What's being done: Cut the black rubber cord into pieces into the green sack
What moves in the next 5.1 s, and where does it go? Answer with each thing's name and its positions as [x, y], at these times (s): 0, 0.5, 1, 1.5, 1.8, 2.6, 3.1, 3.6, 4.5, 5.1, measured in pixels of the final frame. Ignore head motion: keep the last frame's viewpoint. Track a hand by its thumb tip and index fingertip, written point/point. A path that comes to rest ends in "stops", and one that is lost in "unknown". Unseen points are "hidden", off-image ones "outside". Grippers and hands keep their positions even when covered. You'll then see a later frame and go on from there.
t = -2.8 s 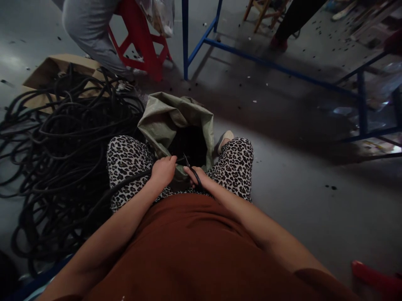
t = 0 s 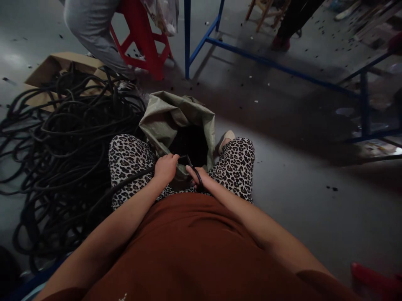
long black rubber cord: [133, 176] [133, 176] [133, 176] [125, 181] [129, 178] [131, 178] stops
left hand: [176, 162]/[178, 159] [176, 162]/[178, 158] [178, 163]/[180, 159] [168, 162]/[167, 156] [171, 162]/[172, 157] [174, 162]/[175, 159] stops

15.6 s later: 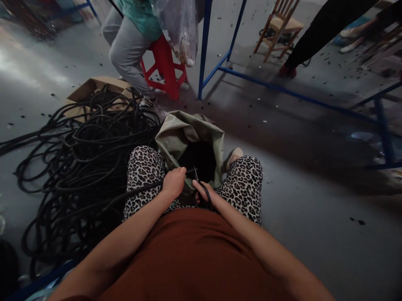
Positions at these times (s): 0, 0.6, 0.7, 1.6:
right hand: [193, 181]/[194, 189] [193, 181]/[195, 190] [193, 182]/[196, 191] [193, 175]/[194, 178]

